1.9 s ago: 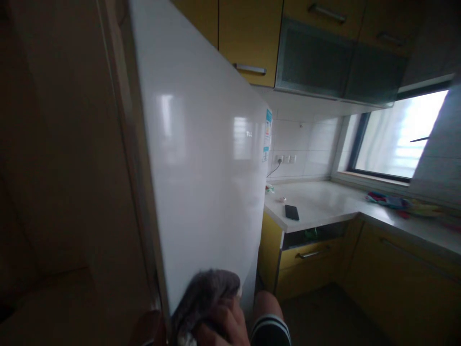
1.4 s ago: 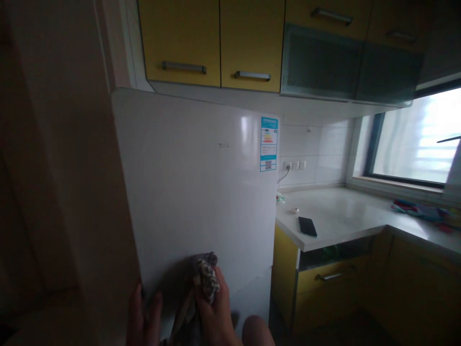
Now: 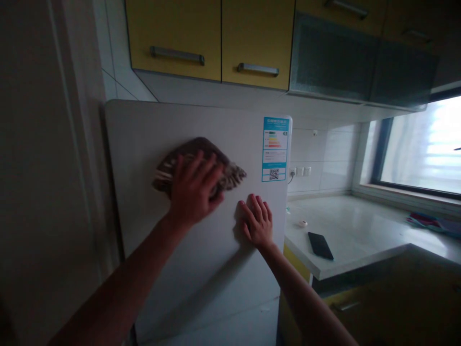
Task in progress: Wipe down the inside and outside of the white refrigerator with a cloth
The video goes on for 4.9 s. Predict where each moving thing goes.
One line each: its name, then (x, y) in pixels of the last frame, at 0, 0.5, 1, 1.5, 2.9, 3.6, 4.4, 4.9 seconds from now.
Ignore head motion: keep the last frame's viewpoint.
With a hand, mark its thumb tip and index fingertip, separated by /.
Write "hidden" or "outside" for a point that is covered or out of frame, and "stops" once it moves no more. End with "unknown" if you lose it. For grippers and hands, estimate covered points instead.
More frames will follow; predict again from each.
gray-brown patterned cloth: (198, 171) (147, 128) (174, 181) (185, 186) (151, 256) (148, 226) (152, 337) (152, 330)
left hand: (217, 190)/(217, 166) (184, 151)/(176, 119) (184, 198)/(197, 183) (203, 203)/(205, 195) (175, 261)/(164, 245) (172, 242)/(173, 220) outside/(172, 334) unknown

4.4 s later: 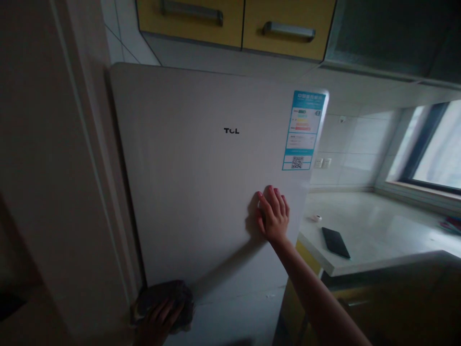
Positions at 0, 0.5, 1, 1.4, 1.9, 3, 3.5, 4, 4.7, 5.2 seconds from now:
gray-brown patterned cloth: (164, 305) (165, 300) (165, 294) (180, 151) (257, 187) (203, 184) (168, 183) (156, 81) (257, 192) (252, 263)
right hand: (259, 209)/(260, 193) (258, 212)/(261, 194) (258, 211)/(261, 195) (259, 212)/(262, 195) (303, 206)/(318, 187) (317, 159)/(296, 170) stops

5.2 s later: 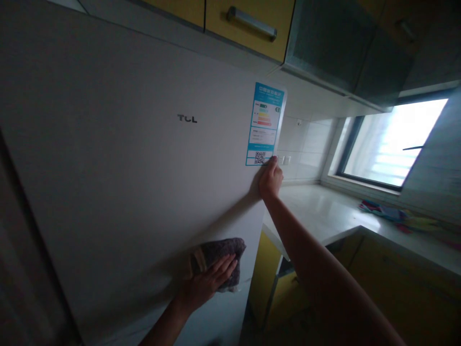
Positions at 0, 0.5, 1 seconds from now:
gray-brown patterned cloth: (218, 264) (122, 272) (161, 171)
left hand: (216, 274)/(236, 262) (139, 294)/(152, 269) (201, 188)/(188, 158)

